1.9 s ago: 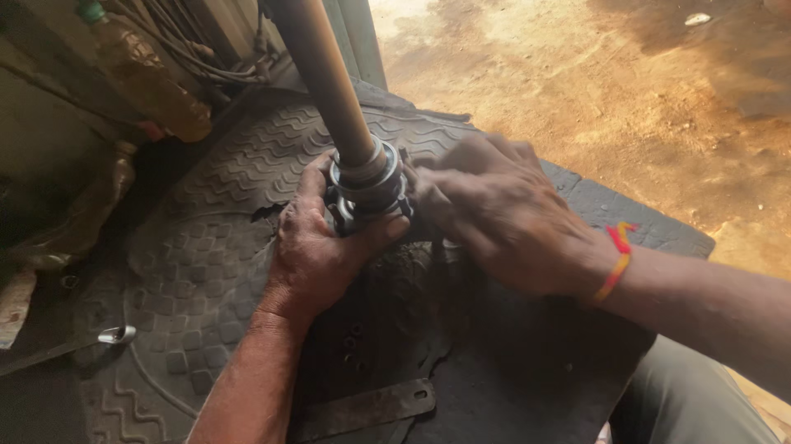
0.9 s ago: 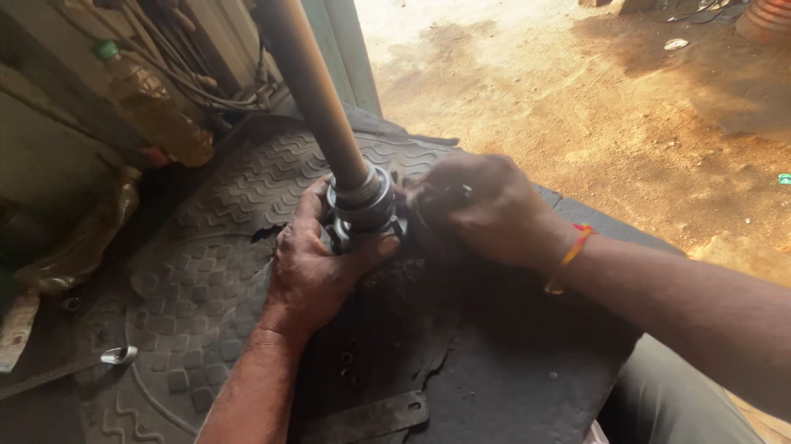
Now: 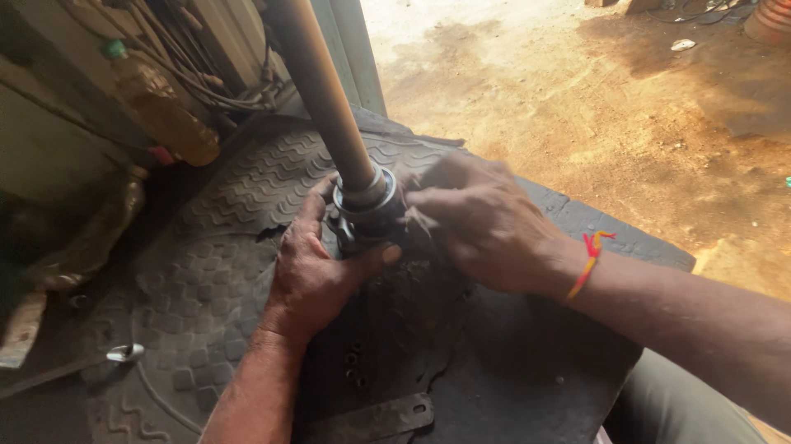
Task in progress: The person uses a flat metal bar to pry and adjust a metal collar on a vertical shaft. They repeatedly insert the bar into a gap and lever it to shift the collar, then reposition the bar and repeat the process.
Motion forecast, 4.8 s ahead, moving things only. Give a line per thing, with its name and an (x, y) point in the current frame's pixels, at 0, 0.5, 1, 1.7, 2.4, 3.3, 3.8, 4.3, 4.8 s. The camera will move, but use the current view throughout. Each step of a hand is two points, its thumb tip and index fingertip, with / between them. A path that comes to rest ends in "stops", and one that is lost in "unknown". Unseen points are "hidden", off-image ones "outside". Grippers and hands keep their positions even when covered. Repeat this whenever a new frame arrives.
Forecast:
steel axle shaft with bearing collar and flange: (345, 148) (348, 141) (344, 146) (350, 148) (350, 142) (334, 156) (277, 187) (309, 208) (331, 230)
dirty grey-brown rag: (420, 216) (476, 183) (442, 196) (420, 236) (450, 183) (450, 180) (481, 150) (505, 134) (498, 137)
left hand: (397, 257)/(352, 175) (378, 233)/(340, 192) (402, 257)/(341, 179) (408, 255)/(364, 193) (366, 199)/(289, 114) outside (43, 167)/(136, 150) (191, 199)/(255, 197) (238, 217)/(275, 214)
right hand: (416, 215)/(402, 204) (500, 154)/(469, 160) (446, 180)/(428, 178) (432, 235)/(413, 242) (466, 183)/(448, 186) (462, 181)/(447, 179) (473, 141)/(463, 133) (496, 121)/(494, 121) (486, 131)/(491, 122)

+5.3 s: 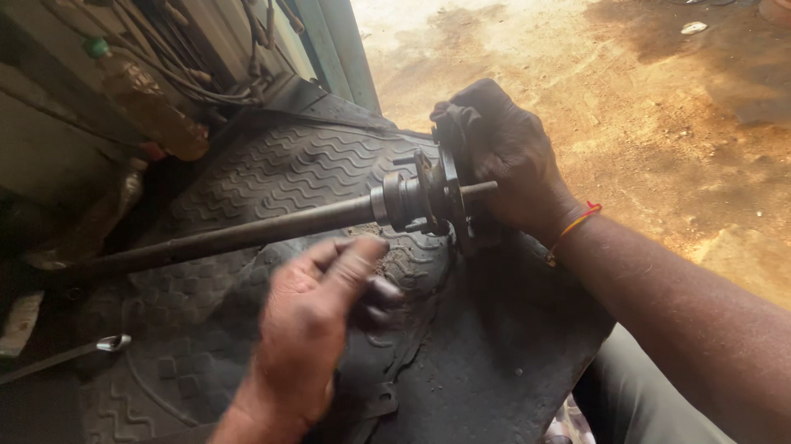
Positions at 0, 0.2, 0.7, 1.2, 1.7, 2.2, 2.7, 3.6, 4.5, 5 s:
steel axle shaft with bearing collar and flange: (297, 223) (335, 211) (269, 223) (241, 225) (224, 226) (376, 217) (373, 221) (332, 289) (319, 304) (318, 307)
dirty grey-brown rag: (462, 130) (465, 126) (468, 129) (533, 103) (460, 166) (469, 156) (455, 162) (473, 165) (472, 168) (468, 170)
left hand: (368, 244)/(383, 252) (415, 237)/(358, 118) (434, 230)/(409, 116) (419, 246)/(414, 146) (411, 232)/(387, 164) (416, 235)/(394, 209) (400, 242)/(352, 243) (311, 416)/(272, 364) (326, 410)/(314, 378) (174, 432)/(233, 390)
right hand: (454, 110)/(448, 112) (456, 107)/(450, 111) (454, 120)/(451, 112) (540, 90)/(517, 75) (460, 166)/(450, 133) (452, 139)/(466, 125) (458, 145)/(451, 130) (476, 129)/(456, 130) (468, 137)/(446, 134) (468, 148)/(449, 140)

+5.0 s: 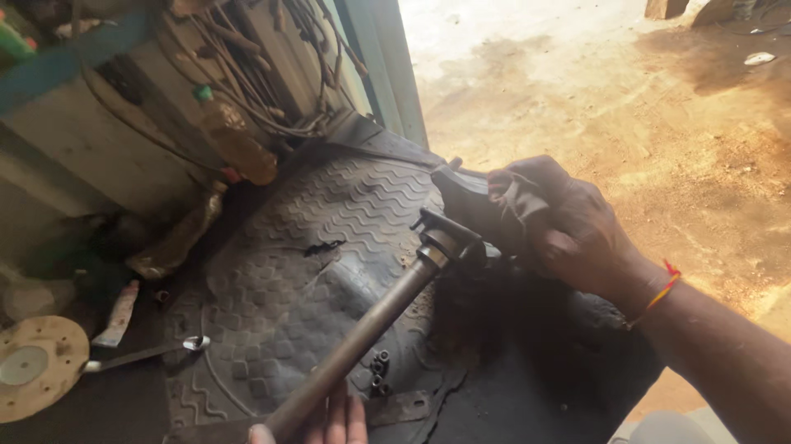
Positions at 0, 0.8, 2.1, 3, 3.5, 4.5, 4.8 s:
steel axle shaft with bearing collar and flange: (377, 321) (321, 172) (341, 185) (345, 194) (372, 190) (351, 149) (351, 151)
dirty grey-brown rag: (519, 207) (527, 273) (530, 245) (561, 270) (561, 270) (561, 270) (541, 243)
flat metal bar (hacksaw blade): (377, 412) (377, 412) (377, 412) hidden hidden outside outside
left hand: (249, 419)/(295, 390) (118, 5)/(170, 26) (160, 26)/(221, 31) (186, 41)/(220, 54) (250, 52)/(258, 66) (422, 139)/(402, 153) (416, 141)/(400, 155)
right hand: (520, 188)/(501, 179) (547, 273)/(516, 266) (541, 271)/(511, 196) (404, 435)/(412, 414) outside/(398, 413) (601, 255)/(589, 259) (550, 277)/(536, 277)

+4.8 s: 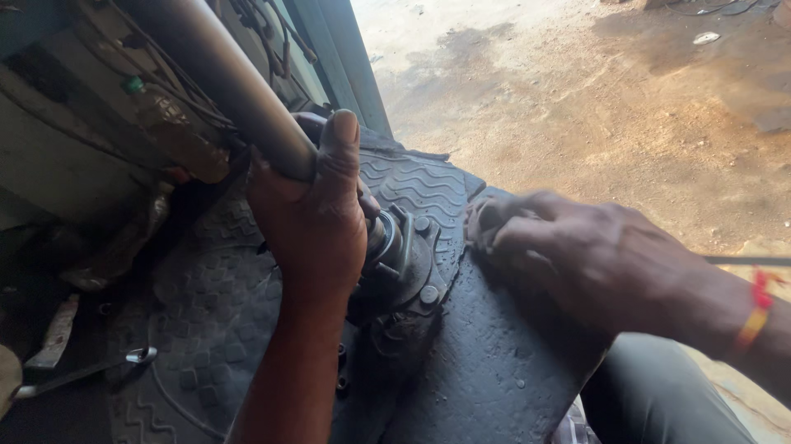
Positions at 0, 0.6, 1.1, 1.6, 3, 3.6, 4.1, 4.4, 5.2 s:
steel axle shaft with bearing collar and flange: (278, 138) (278, 143) (263, 149) (244, 152) (223, 163) (222, 173) (230, 169) (226, 167) (216, 165)
dirty grey-brown rag: (494, 226) (376, 180) stops
flat metal bar (hacksaw blade): (742, 260) (664, 223) (611, 198) (605, 205) (607, 192) (596, 228) (594, 161) (592, 170) (582, 177)
left hand: (348, 123)/(335, 140) (353, 130)/(338, 143) (326, 125)/(321, 147) (303, 124)/(297, 147) (271, 133)/(267, 152) (271, 135)/(269, 158) (282, 136)/(281, 155) (279, 136)/(275, 153) (270, 137)/(271, 161)
right hand: (507, 260)/(494, 261) (390, 110)/(366, 102) (416, 220)/(422, 221) (424, 248)/(428, 249) (432, 243)/(423, 248) (423, 268)/(411, 265) (428, 217)/(424, 229) (418, 239)/(406, 244) (407, 235)/(400, 233)

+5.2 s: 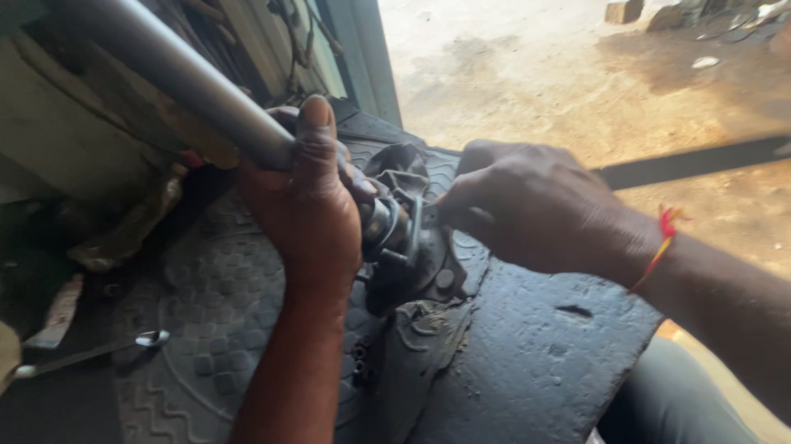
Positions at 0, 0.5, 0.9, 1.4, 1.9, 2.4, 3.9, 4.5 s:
flat metal bar (hacksaw blade): (630, 174) (638, 169) (620, 184) (621, 171) (625, 183) (635, 173) (588, 127) (562, 148)
left hand: (322, 115)/(318, 139) (328, 115)/(324, 141) (326, 120)/(315, 133) (320, 119)/(311, 137) (320, 118)/(315, 139) (315, 118)/(309, 136) (312, 119)/(307, 140) (311, 115)/(301, 133)
right hand: (442, 225)/(434, 223) (452, 226)/(437, 238) (447, 248)/(427, 249) (445, 247)/(429, 243) (443, 236)/(430, 242) (461, 217)/(434, 220) (461, 213)/(424, 247) (456, 233)/(435, 251)

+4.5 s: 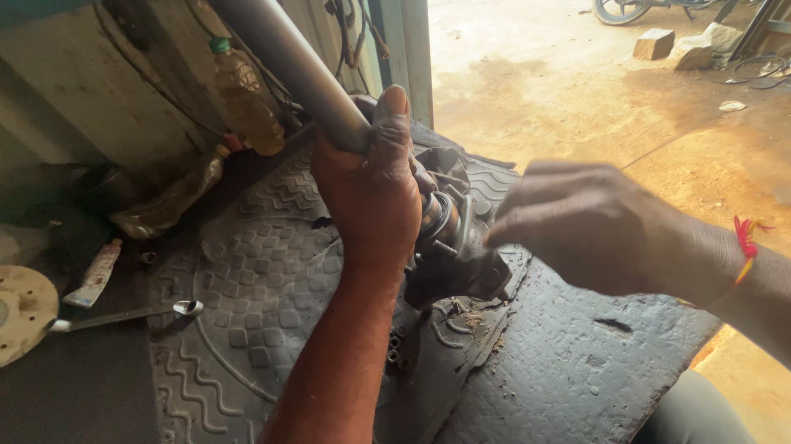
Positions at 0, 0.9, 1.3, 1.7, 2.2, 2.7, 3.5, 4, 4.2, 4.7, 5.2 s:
steel axle shaft with bearing collar and flange: (342, 123) (349, 129) (347, 127) (337, 130) (343, 125) (341, 128) (336, 134) (330, 127) (333, 128) (373, 161) (374, 143)
flat metal bar (hacksaw blade): (643, 158) (537, 213) (499, 232) (617, 166) (673, 103) (686, 116) (635, 140) (640, 114) (632, 105) (665, 111) (658, 136)
left hand: (400, 101)/(385, 118) (405, 106)/(392, 128) (406, 105)/(394, 124) (396, 106)/(387, 126) (401, 99)/(392, 122) (401, 102)/(390, 124) (393, 105)/(386, 133) (388, 100)/(384, 125) (397, 101)/(392, 129) (321, 15)/(271, 17) outside
right hand: (518, 231)/(497, 246) (503, 214)/(494, 228) (498, 209)/(496, 217) (595, 155)/(582, 148) (629, 142)/(612, 133) (634, 150)/(616, 131) (550, 188)/(539, 191) (545, 183)/(531, 177) (542, 176)/(530, 167) (556, 173)/(556, 158) (526, 188)/(529, 196)

